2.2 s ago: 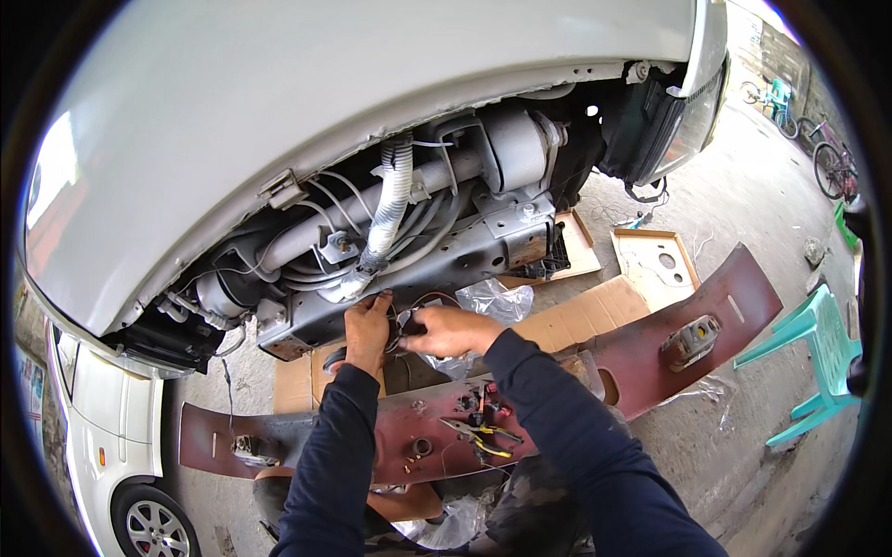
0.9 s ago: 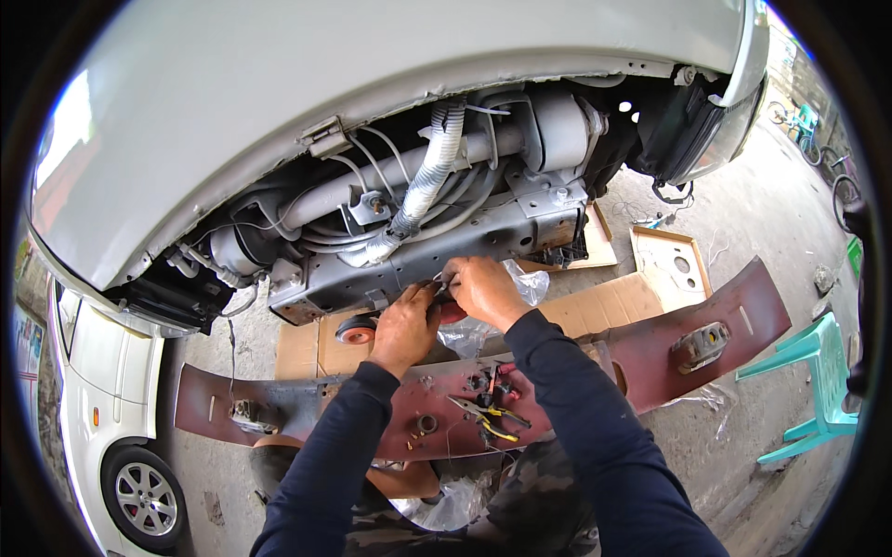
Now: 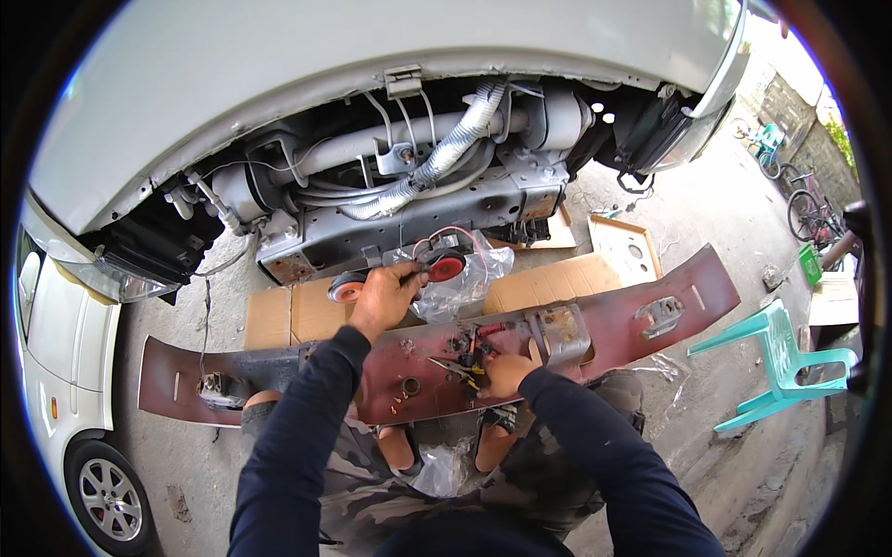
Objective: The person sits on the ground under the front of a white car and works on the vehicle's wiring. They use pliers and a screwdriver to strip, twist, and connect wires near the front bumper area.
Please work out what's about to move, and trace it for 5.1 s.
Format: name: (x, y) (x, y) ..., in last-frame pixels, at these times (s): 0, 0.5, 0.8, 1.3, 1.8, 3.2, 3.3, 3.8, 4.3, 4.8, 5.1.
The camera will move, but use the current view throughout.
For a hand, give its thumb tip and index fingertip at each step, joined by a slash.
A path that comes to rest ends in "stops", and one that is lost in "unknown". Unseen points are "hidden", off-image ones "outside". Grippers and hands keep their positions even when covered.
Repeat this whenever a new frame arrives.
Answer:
yellow-handled long-nose pliers: (466, 372) (486, 348) (495, 289) (450, 289) (440, 309) (445, 306) (449, 328) (461, 364) stops
thin black wire: (415, 267) (405, 264) (415, 270) (408, 273) (403, 272) (410, 276) (407, 276) (416, 278) (415, 286) (424, 284) (438, 289)
left hand: (423, 276)/(421, 271) (412, 274)/(416, 269) (423, 277)/(424, 278) (425, 288)/(424, 290) (420, 301)/(415, 299) (435, 299)/(408, 307) (427, 295)/(409, 302) (418, 289)/(425, 288) (419, 296)/(416, 293) (426, 290)/(427, 288) (435, 300)/(436, 297)
right hand: (486, 395)/(495, 371) (493, 365)/(496, 362) (498, 315)/(506, 300) (462, 322)/(467, 297) (441, 344)/(447, 336) (444, 343)/(444, 338) (450, 353)/(450, 341) (483, 384)/(481, 376) (493, 286)/(486, 293) (462, 268)/(460, 270) (455, 288)/(450, 292)

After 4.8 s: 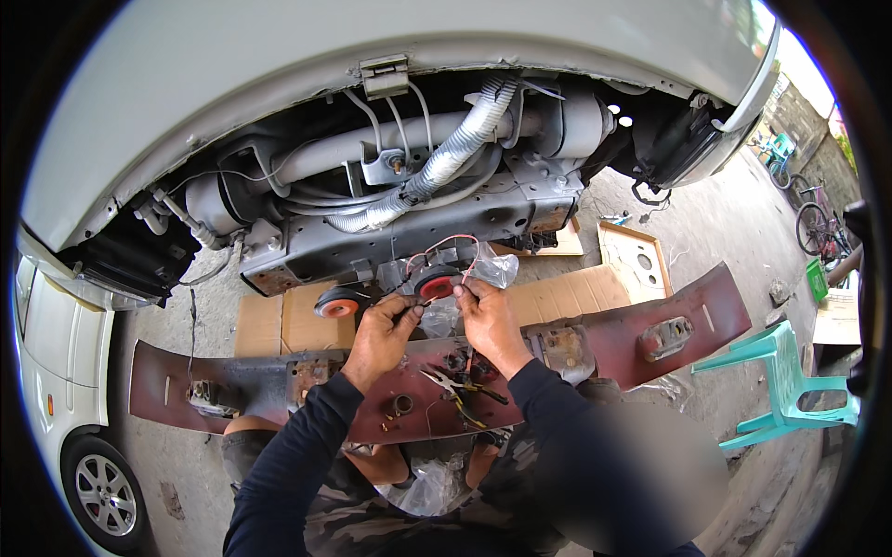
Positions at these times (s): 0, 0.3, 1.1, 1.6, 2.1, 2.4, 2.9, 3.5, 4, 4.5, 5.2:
red and white wire: (472, 241) (470, 253) (453, 258) stops
thin black wire: (418, 302) (433, 309) (430, 321) (431, 329) (434, 333) (435, 333) (443, 332) (441, 331) (440, 329) (442, 320) (442, 319)
left hand: (420, 310)/(421, 306) (429, 322)/(430, 317) (429, 332)/(434, 321) (428, 343)/(433, 331) (432, 333)/(439, 330) (433, 332)/(439, 329) (440, 331)/(446, 329) (440, 330)/(446, 324) (436, 328)/(445, 322) (439, 326)/(445, 322) (441, 319)/(444, 321)
right hand: (460, 286)/(458, 287) (452, 308)/(447, 311) (437, 336)/(439, 335) (440, 341)/(443, 337) (440, 343)/(443, 354) (440, 341)/(443, 352) (460, 329)/(453, 344) (450, 340)/(452, 331) (453, 338)/(460, 330) (454, 338)/(455, 330) (459, 334)/(460, 316)

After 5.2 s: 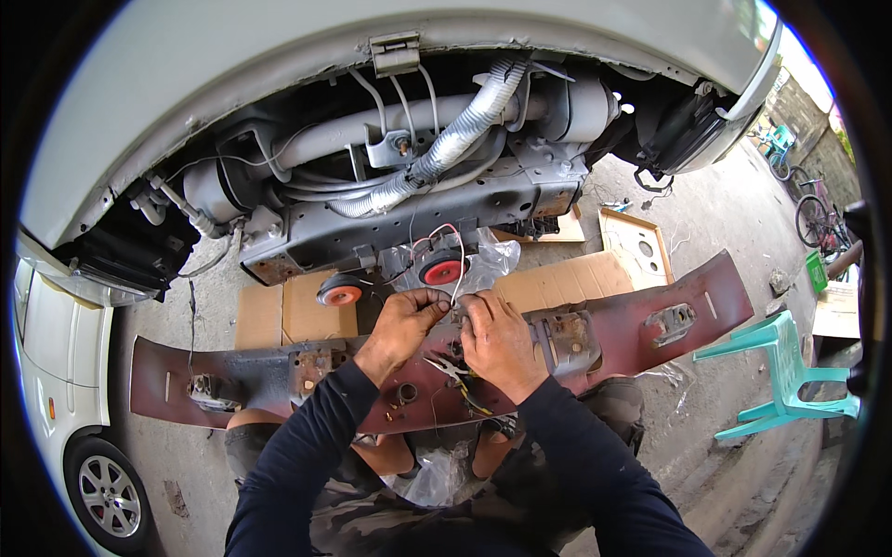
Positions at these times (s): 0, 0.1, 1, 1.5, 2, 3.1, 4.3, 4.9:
yellow-handled long-nose pliers: (456, 373) (456, 373) (456, 373) (456, 373) (456, 373) (456, 373) (463, 366) (507, 353)
left hand: (447, 305)/(449, 307) (448, 306)/(452, 307) (444, 306)/(448, 307) (449, 308)/(454, 310) (444, 306)/(448, 308) (442, 305)/(446, 306) (454, 305)/(453, 306) (461, 293)/(464, 299)
right hand: (465, 320)/(467, 301) (462, 323)/(464, 306) (459, 321)/(464, 314) (461, 318)/(457, 328) (450, 320)/(457, 315) (461, 323)/(465, 312) (465, 385)/(473, 368) (498, 374)/(516, 359)

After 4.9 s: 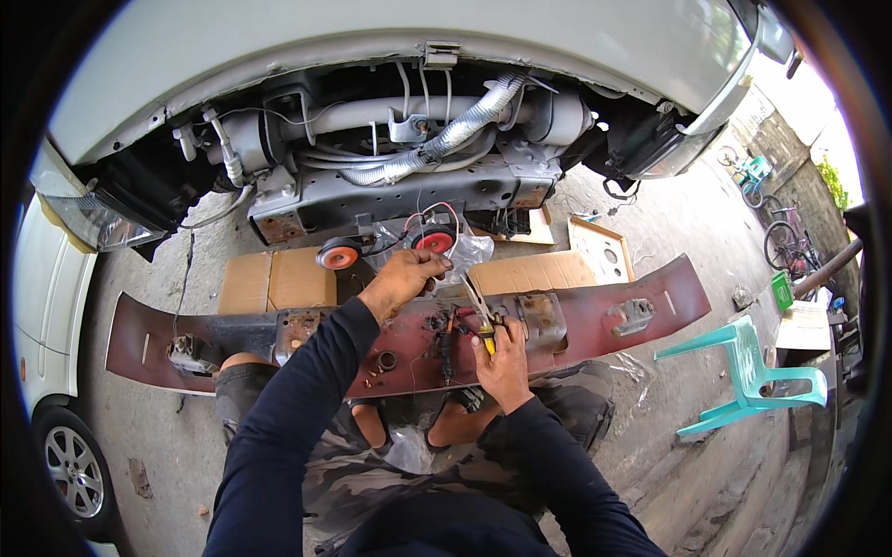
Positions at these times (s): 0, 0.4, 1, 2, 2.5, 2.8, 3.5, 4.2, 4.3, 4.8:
yellow-handled long-nose pliers: (485, 317) (477, 302) (463, 317) (452, 340) (452, 348) stops
black electrical tape roll: (386, 361) (386, 361) (386, 361) (386, 361) (386, 361) (386, 361) (419, 320) (440, 274) (440, 273) (445, 278)
left hand: (448, 262)/(449, 269) (440, 260)/(446, 265) (442, 264)/(443, 267) (425, 271)/(422, 265) (422, 270)/(422, 266) (420, 279)/(426, 272) (420, 269)/(422, 252) (430, 286)/(424, 269) (430, 286)/(425, 271) (427, 294)/(425, 282)
right hand: (476, 339)/(492, 326) (469, 326)/(490, 315) (454, 335)/(468, 338) (452, 356)/(468, 355) (460, 373)/(468, 357) (420, 373)/(416, 363) (422, 330)/(423, 321) (446, 291)/(447, 287) (446, 291)/(447, 285) (446, 300)/(453, 289)

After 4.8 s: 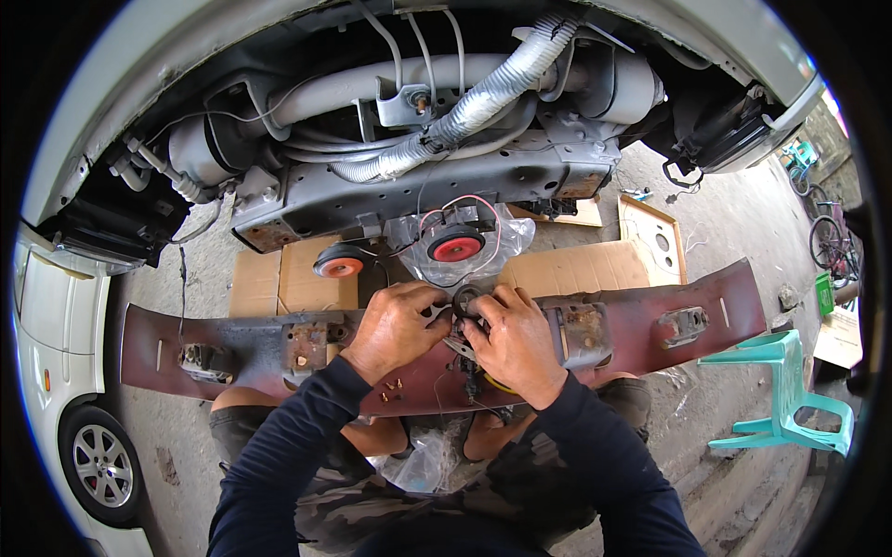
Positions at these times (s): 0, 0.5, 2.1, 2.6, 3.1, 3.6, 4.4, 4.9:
black electrical tape roll: (467, 302) (462, 302) (504, 290) (490, 285) (468, 274) (468, 280) (478, 261) (453, 239)
left hand: (446, 316)/(444, 300) (441, 312)/(441, 301) (466, 295)/(457, 270) (443, 267)/(446, 254) (440, 262)/(433, 242) (445, 269)/(431, 256) (440, 265)/(439, 258) (435, 265)/(433, 256)
right hand: (470, 324)/(479, 311) (466, 332)/(470, 314) (502, 296)/(509, 296) (484, 292)/(492, 289) (462, 283)/(461, 280) (456, 286)/(453, 279) (483, 265)/(464, 264) (446, 230)/(464, 244)

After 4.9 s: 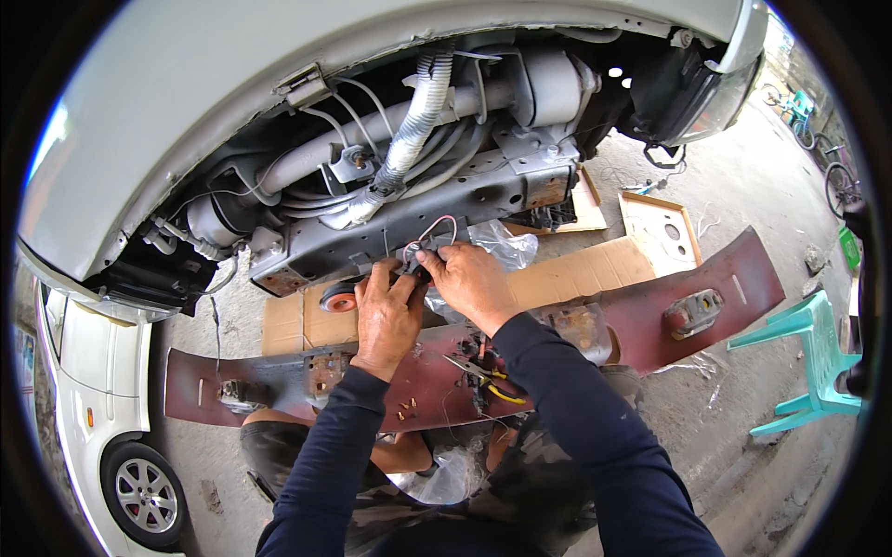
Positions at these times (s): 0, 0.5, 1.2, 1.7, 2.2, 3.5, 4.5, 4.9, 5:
black electrical tape roll: (422, 265) (426, 271) (408, 273) (421, 298) (387, 274) (420, 286) (422, 276) (427, 272) (433, 281)
left hand: (417, 290)/(413, 283) (421, 294)/(415, 269) (424, 285)/(404, 248) (425, 314)/(412, 277) (413, 267)/(389, 249) (418, 307)/(412, 266) (422, 277)/(417, 277) (418, 277)/(415, 274) (414, 274)/(411, 271)
right hand: (421, 258)/(444, 268) (432, 282)/(432, 275) (436, 272)/(433, 266) (429, 271)/(430, 266) (427, 275)/(430, 269) (435, 265)/(436, 263) (437, 269)/(436, 265) (438, 272)/(439, 262) (444, 284)/(451, 269)

